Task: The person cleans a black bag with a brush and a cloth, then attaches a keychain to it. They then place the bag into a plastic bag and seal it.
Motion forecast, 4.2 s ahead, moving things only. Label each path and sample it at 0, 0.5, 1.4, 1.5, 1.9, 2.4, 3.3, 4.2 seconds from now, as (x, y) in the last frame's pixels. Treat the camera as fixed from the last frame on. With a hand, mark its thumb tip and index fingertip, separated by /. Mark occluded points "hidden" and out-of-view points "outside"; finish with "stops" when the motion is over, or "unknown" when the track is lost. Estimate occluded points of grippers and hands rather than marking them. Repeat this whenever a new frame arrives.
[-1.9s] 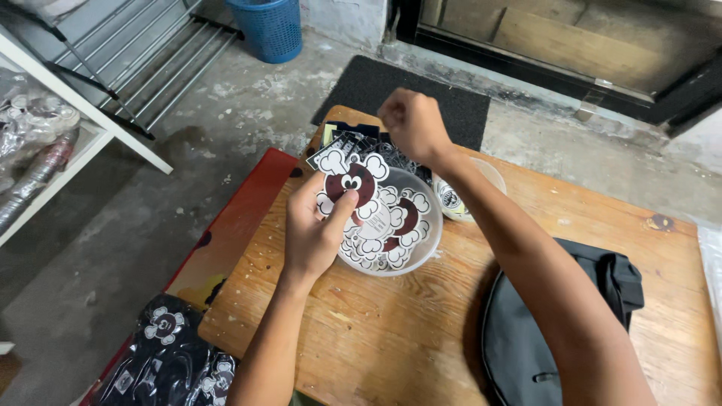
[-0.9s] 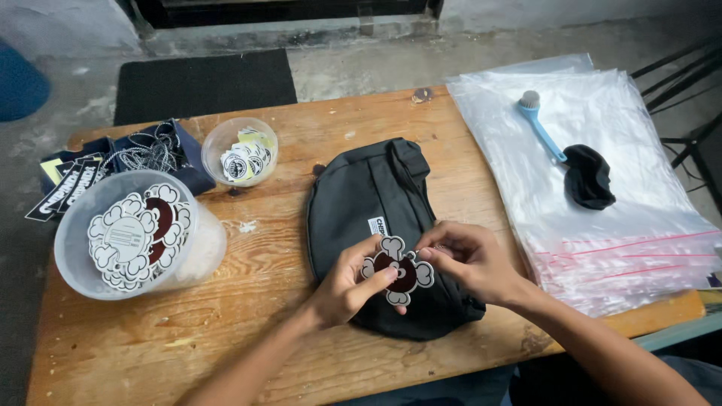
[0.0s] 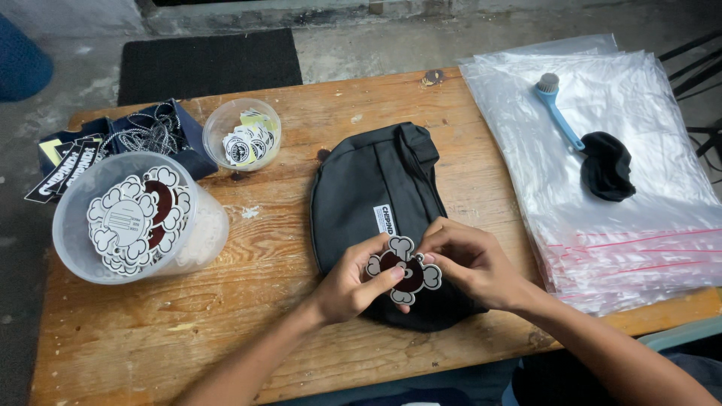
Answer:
skull and crossbones tag: (403, 270) (401, 265) (419, 264) (421, 264) (423, 259) (409, 248) stops
metal ball chain: (421, 257) (413, 261) (453, 262) (456, 263) (457, 261) (463, 255) (463, 255) (472, 257)
left hand: (407, 270)/(409, 271) (412, 270)/(406, 272) (410, 267)/(399, 265) (410, 270)/(403, 255) (448, 278)/(470, 233) (463, 270)/(457, 266) (455, 256)/(448, 261) (473, 257)/(478, 261)
right hand: (418, 259)/(411, 258) (419, 263)/(413, 258) (485, 254)/(482, 250) (481, 260)/(477, 254) (467, 262)/(462, 256) (466, 257)/(468, 247) (487, 263)/(486, 260) (480, 263)/(486, 264)

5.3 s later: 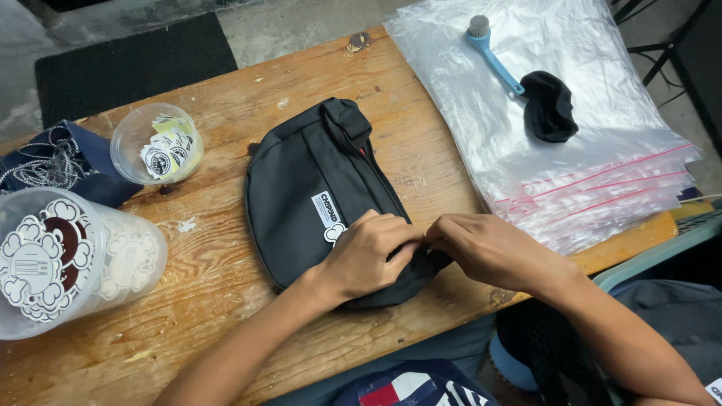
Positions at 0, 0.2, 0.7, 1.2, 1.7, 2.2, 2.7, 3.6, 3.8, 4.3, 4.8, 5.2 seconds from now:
metal ball chain: (424, 239) (426, 240) (426, 240) (426, 238) (424, 240) (403, 239) (402, 241) (403, 246) (402, 245) (412, 243) stops

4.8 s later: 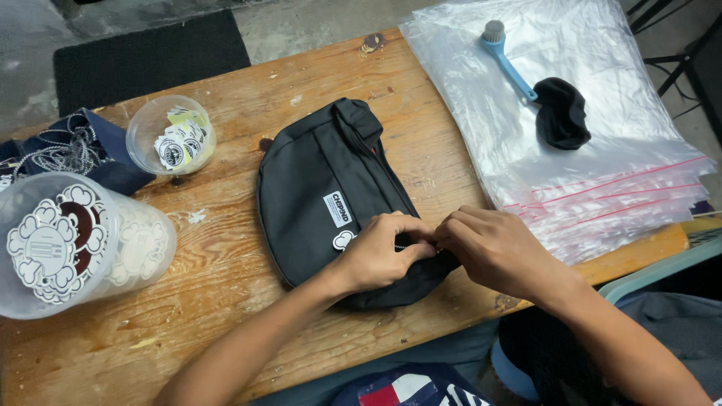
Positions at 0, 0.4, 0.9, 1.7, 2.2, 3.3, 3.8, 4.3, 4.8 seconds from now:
metal ball chain: (422, 246) (416, 246) (428, 246) (431, 249) (424, 252) (418, 252) (419, 233) (414, 222) (421, 230)
left hand: (434, 247)/(441, 240) (436, 252)/(440, 243) (433, 254)/(437, 246) (430, 248)/(436, 250) (421, 258)/(416, 224) (396, 244)/(392, 241) (404, 234)/(410, 238) (409, 234)/(405, 241) (412, 228)/(420, 222)
right hand: (441, 236)/(447, 246) (440, 248)/(453, 247) (442, 264)/(447, 261) (441, 268)/(450, 270) (440, 255)/(448, 259) (445, 241)/(454, 254) (430, 228)/(429, 227) (428, 226)/(423, 223) (427, 221)/(425, 218)

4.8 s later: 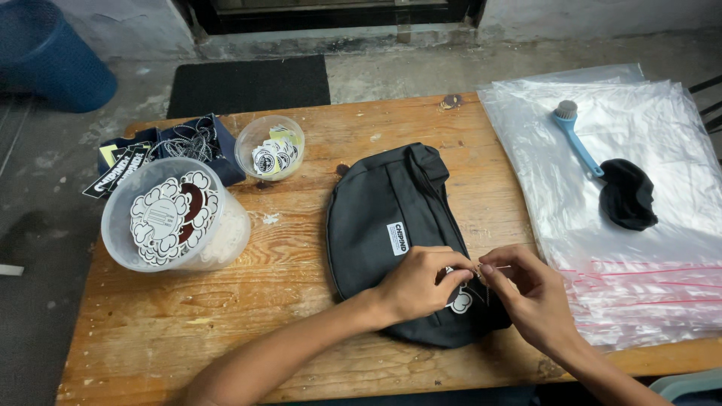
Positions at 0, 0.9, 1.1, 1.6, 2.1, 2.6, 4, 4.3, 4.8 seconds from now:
left hand: (470, 272)/(478, 269) (474, 273)/(473, 274) (473, 274)/(472, 274) (467, 274)/(465, 274) (470, 283)/(463, 278) (464, 279)/(462, 275) (465, 272)/(465, 279) (459, 273)/(457, 279) (461, 277)/(455, 280)
right hand: (484, 269)/(482, 266) (482, 274)/(476, 269) (481, 276)/(475, 272) (480, 278)/(475, 273) (480, 275)/(478, 273) (479, 280)/(478, 279) (480, 280)/(484, 278) (479, 283)/(486, 280) (481, 283)/(490, 282)

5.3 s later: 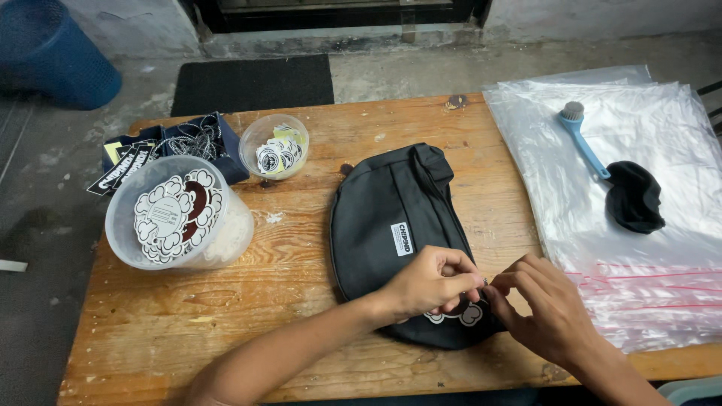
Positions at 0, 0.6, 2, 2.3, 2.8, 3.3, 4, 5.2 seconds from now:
metal ball chain: (485, 286) (486, 283) (483, 276) (482, 278) (483, 275) (485, 270) (480, 273) (455, 299)
left hand: (482, 279)/(477, 287) (485, 283)/(486, 286) (482, 279)/(479, 277) (479, 272)/(480, 280) (480, 267)/(482, 277) (480, 268)/(483, 271) (471, 271)/(478, 274) (442, 376)/(438, 327)
right hand: (485, 287)/(498, 291) (493, 280)/(488, 296) (486, 279)/(486, 281) (488, 273)/(490, 274) (493, 275)/(492, 273) (489, 274)/(491, 267) (494, 275)/(497, 284) (405, 243)/(413, 217)

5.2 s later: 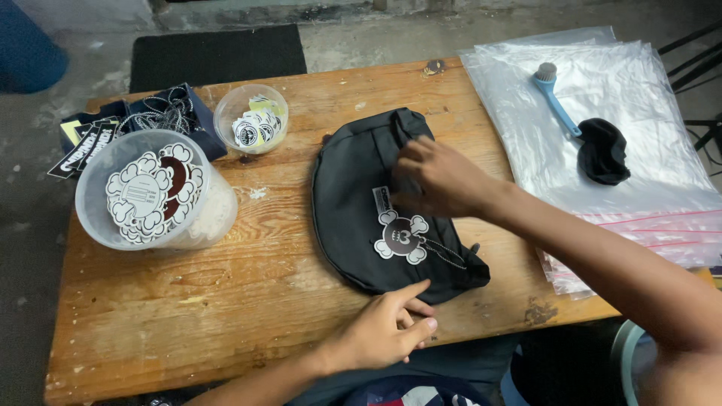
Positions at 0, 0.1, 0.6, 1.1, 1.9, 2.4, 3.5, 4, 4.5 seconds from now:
black waist bag: (386, 209) (382, 209) (407, 201) outside (683, 383) (683, 383) (683, 383) (683, 383) hidden
skull and crossbones tag: (402, 237) (394, 237) (362, 202) (696, 327) outside outside outside outside hidden
metal ball chain: (442, 253) (433, 258) (347, 245) (620, 324) (668, 392) (668, 392) (668, 392) hidden hidden
blue brush: (556, 99) (556, 99) (556, 99) (556, 99) (556, 99) (556, 99) (625, 112) (602, 110) (583, 118)
black cloth: (602, 151) (602, 151) (602, 151) (602, 151) (602, 151) (585, 144) (627, 159) (585, 164) (362, 202)
clear plastic zip bag: hidden hidden hidden hidden (584, 150) (584, 150) (589, 163) (450, 175) (406, 190)
left hand: (434, 323)/(427, 282) (421, 323)/(417, 287) (318, 232)/(312, 225) (706, 300)/outside (593, 221)/(606, 213) (548, 208)/(563, 208) (556, 215)/(527, 205) (401, 256)/(383, 239) (332, 209)/(347, 184)
right hand: (391, 203)/(398, 177) (387, 161)/(391, 131) (481, 151)/(490, 143) outside (700, 237)/outside (596, 142)/(603, 118) (635, 142)/(645, 149) (588, 151)/(617, 141) (364, 210)/(362, 185)

